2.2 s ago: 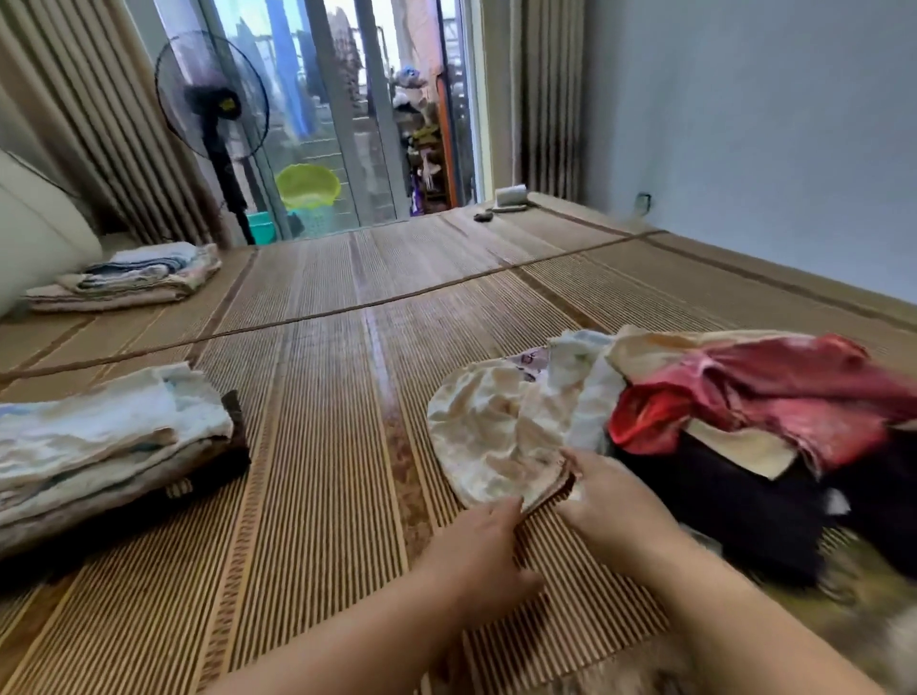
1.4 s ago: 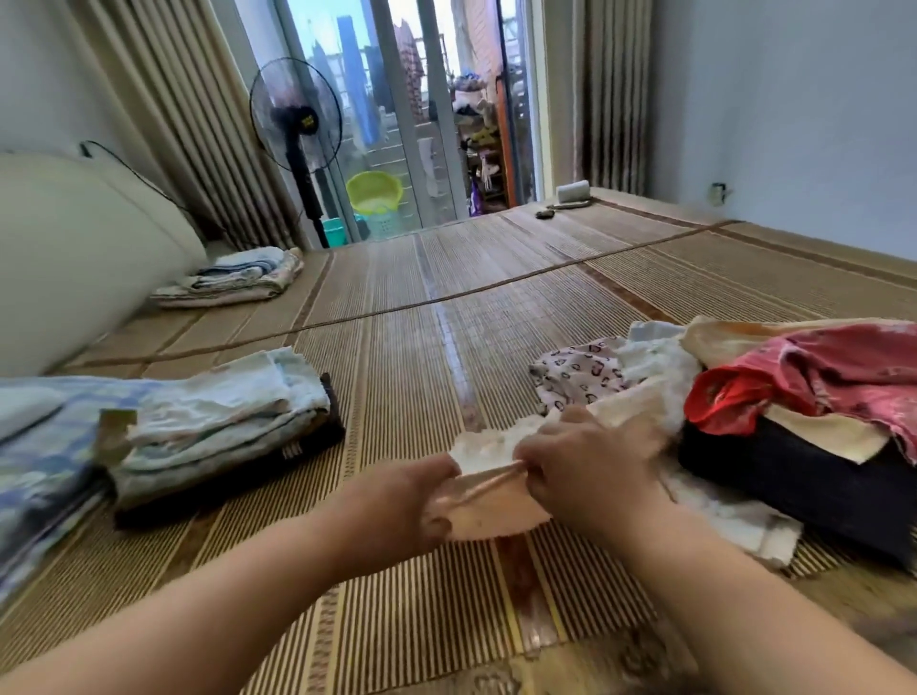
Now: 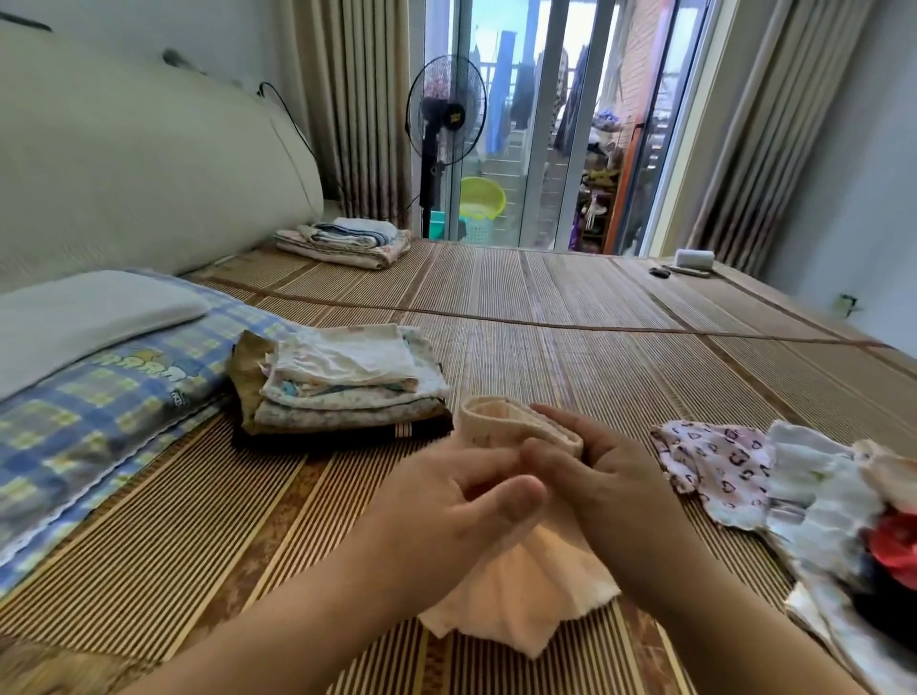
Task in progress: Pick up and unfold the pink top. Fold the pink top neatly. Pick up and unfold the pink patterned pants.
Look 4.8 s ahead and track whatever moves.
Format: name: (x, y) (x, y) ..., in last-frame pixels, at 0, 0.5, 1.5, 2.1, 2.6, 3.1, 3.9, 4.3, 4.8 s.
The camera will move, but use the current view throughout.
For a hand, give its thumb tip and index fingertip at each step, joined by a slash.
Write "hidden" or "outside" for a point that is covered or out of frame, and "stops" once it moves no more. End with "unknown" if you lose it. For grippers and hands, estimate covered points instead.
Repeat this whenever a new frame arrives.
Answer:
pale peach-pink garment: (519, 566) (580, 495) (541, 565) (522, 548) (511, 508) (366, 351) (357, 371) (346, 351) (346, 351)
left hand: (549, 486)/(569, 458) (572, 305)/(565, 312) (504, 506)/(506, 503) (494, 495)/(464, 451) (472, 491)/(484, 437) (347, 321)/(343, 305) (362, 387)/(334, 341) (473, 449)/(478, 386) (811, 672)/(794, 560)
right hand: (521, 450)/(513, 410) (653, 298)/(629, 307) (574, 510)/(562, 500) (546, 484)/(565, 467) (537, 433)/(533, 426) (385, 288)/(386, 294) (350, 379)/(366, 338) (473, 446)/(486, 370) (790, 595)/(811, 516)

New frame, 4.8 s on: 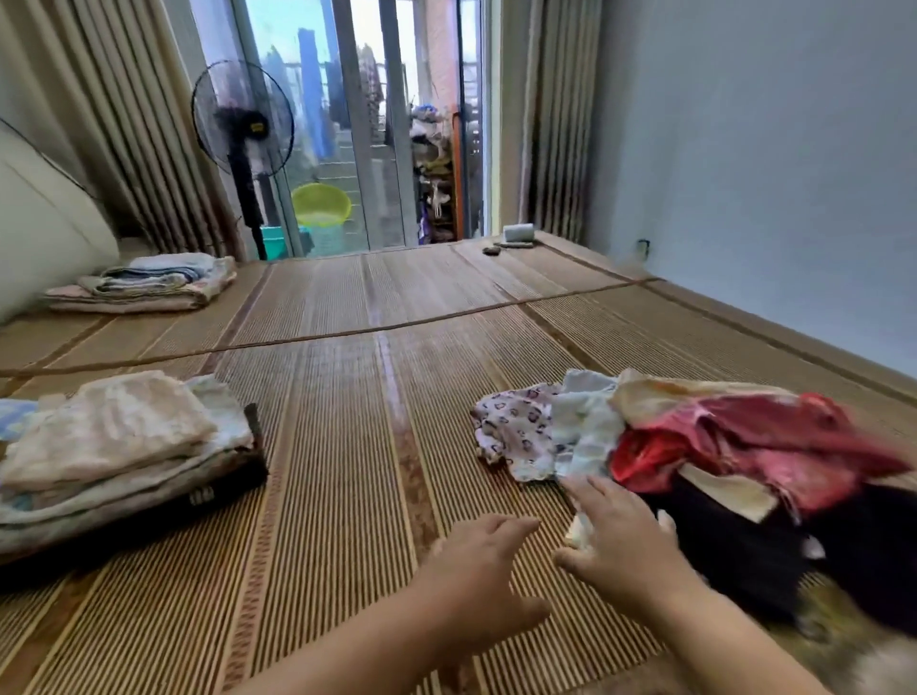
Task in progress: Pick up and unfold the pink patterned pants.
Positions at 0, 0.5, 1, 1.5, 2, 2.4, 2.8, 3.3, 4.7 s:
pink heart-patterned pants: (517, 428) (524, 422) (483, 511) (411, 606) (388, 578) (382, 604) (320, 654) (234, 477) (201, 602)
left hand: (555, 604)/(546, 508) (522, 467)/(529, 423) (470, 565)/(478, 558) (284, 592)/(302, 587) (342, 682)/(375, 606) (281, 661)/(283, 678) (212, 566)/(219, 576) outside/(21, 266) (183, 437)/(211, 428)
right hand: (542, 540)/(557, 463) (563, 509)/(558, 473) (508, 545)/(494, 481) (443, 500)/(435, 540) outside/(366, 637) (406, 594)/(416, 609) (396, 561)/(415, 574) (319, 118)/(306, 158) (264, 322)/(233, 313)

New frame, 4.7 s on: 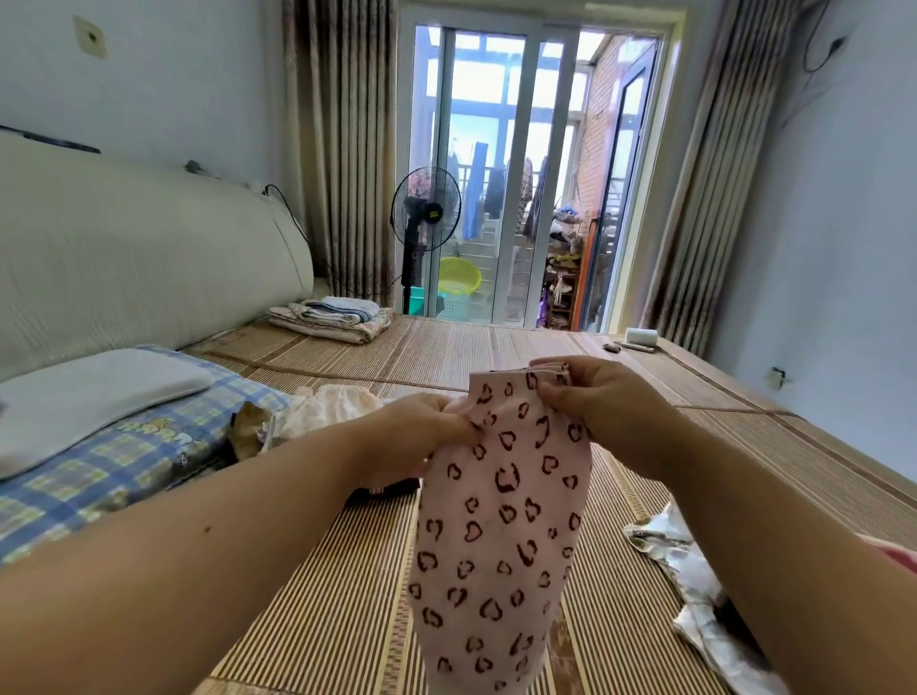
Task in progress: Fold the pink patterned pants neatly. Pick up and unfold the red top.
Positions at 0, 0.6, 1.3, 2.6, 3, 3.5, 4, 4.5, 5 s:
pink heart-patterned pants: (499, 523) (505, 512) (465, 617) (337, 427) (339, 438) (331, 416) stops
red patterned sleeveless top: (891, 550) (891, 550) (891, 550) (891, 550) (891, 550) (891, 550) (891, 550) (891, 550) outside
left hand: (483, 437)/(489, 437) (452, 518)/(460, 536) (436, 578)/(411, 582) (312, 394)/(322, 377) (353, 431)/(346, 410) (372, 459)/(379, 415) (636, 622)/(636, 559) (765, 626)/(766, 570) (760, 565)/(766, 582)
right hand: (540, 386)/(523, 378) (526, 507)/(508, 500) (504, 571)/(521, 577) (373, 394)/(365, 385) (346, 420)/(349, 407) (399, 437)/(412, 405) (630, 588)/(646, 536) (800, 601)/(808, 571) (808, 620)/(835, 579)

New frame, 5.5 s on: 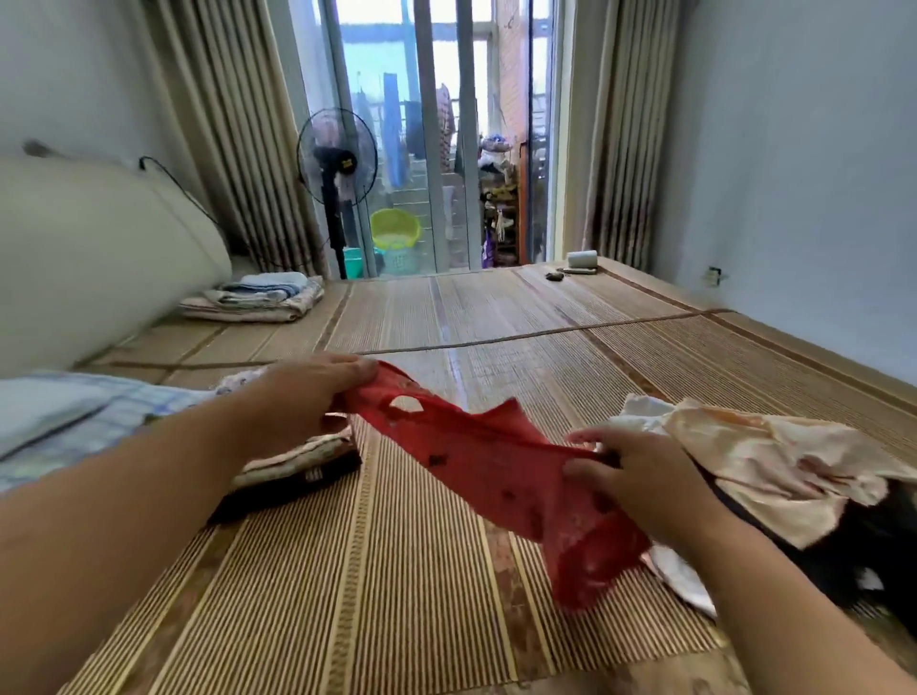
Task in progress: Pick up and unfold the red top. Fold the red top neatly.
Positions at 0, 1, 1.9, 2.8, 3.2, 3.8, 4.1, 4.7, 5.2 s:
red patterned sleeveless top: (509, 473) (326, 480) (421, 459) (429, 538) (445, 593) (436, 570) (449, 556) (434, 544) (430, 553)
left hand: (377, 362)/(388, 375) (174, 288)/(203, 308) (283, 302)/(285, 322) (301, 604)/(295, 614) (344, 531)/(342, 542) (382, 563)/(387, 526) (414, 611)/(400, 559) (361, 627)/(380, 611) (363, 500)/(372, 525)
right hand: (561, 466)/(559, 435) (444, 313)/(426, 306) (500, 288)/(490, 288) (569, 568)/(545, 570) (519, 484)/(501, 492) (410, 557)/(452, 509) (454, 519)/(467, 461) (484, 629)/(469, 627) (473, 479)/(468, 472)

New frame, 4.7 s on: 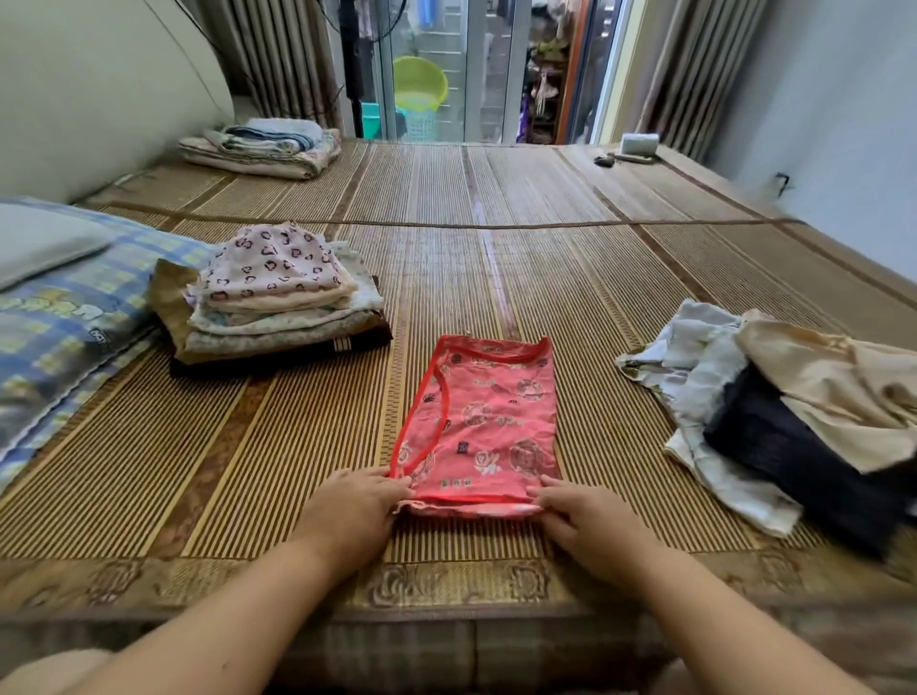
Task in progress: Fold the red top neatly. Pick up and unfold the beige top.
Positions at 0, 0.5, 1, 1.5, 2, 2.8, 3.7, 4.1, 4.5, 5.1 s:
red patterned sleeveless top: (480, 427) (477, 427) (472, 423) (478, 361) (487, 316) (527, 329) stops
beige stretchy garment: (834, 390) (834, 390) (834, 390) (834, 390) (834, 390) (834, 390) (909, 343) (763, 314) (488, 265) (413, 397)
left hand: (410, 494)/(426, 481) (418, 376)/(423, 402) (433, 399)/(407, 381) (485, 382)/(472, 345) (499, 332)/(482, 301) (784, 445)/(804, 385) (788, 306)/(791, 306) (524, 159)/(517, 176) outside (448, 143)/(449, 115)
right hand: (534, 511)/(516, 506) (537, 369)/(529, 361) (506, 404)/(536, 380) (492, 366)/(505, 337) (497, 318)/(518, 294) (808, 427)/(851, 389) (872, 328)/(844, 320) (822, 84)/(773, 103) (640, 32)/(634, 56) (457, 168)/(434, 168)

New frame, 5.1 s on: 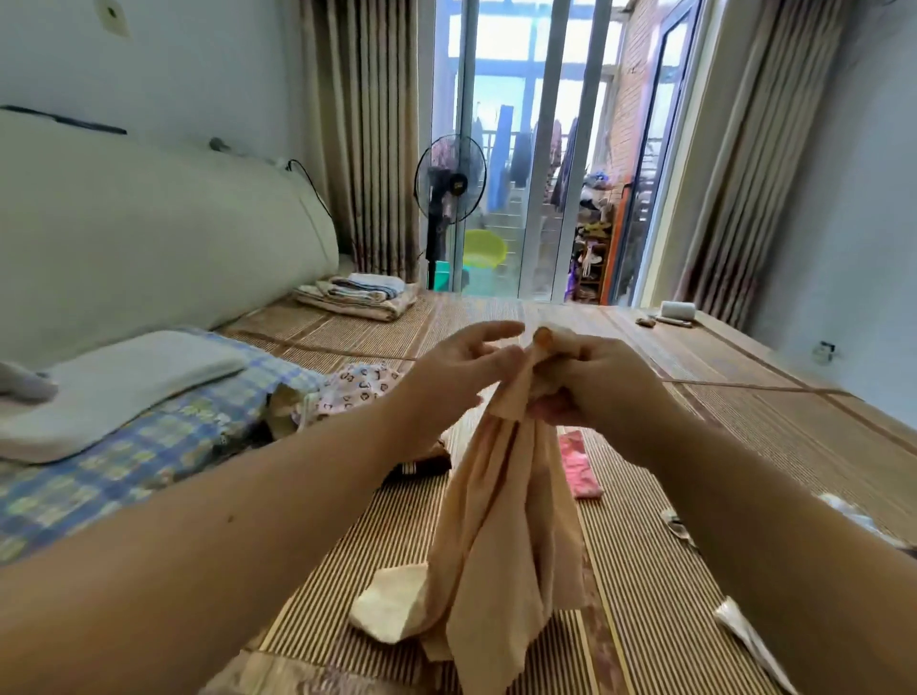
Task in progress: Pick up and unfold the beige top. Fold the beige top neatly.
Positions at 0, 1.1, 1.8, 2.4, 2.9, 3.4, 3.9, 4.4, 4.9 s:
beige stretchy garment: (502, 523) (530, 601) (532, 433) (504, 454) (485, 469) (481, 465) (481, 475) (501, 475) (529, 384)
left hand: (532, 360)/(531, 338) (551, 530)/(544, 507) (475, 252)/(483, 219) (423, 269)/(402, 263) (420, 304)/(399, 299) (400, 296)/(394, 296) (397, 313)/(389, 311) (387, 327)/(372, 318) (397, 153)/(404, 170)
right hand: (535, 373)/(523, 374) (547, 467)/(544, 470) (713, 249)/(680, 219) (667, 324)/(654, 300) (641, 352)/(607, 340) (684, 382)/(676, 373) (674, 393)/(621, 382) (685, 358)/(724, 380) (750, 161)/(748, 171)

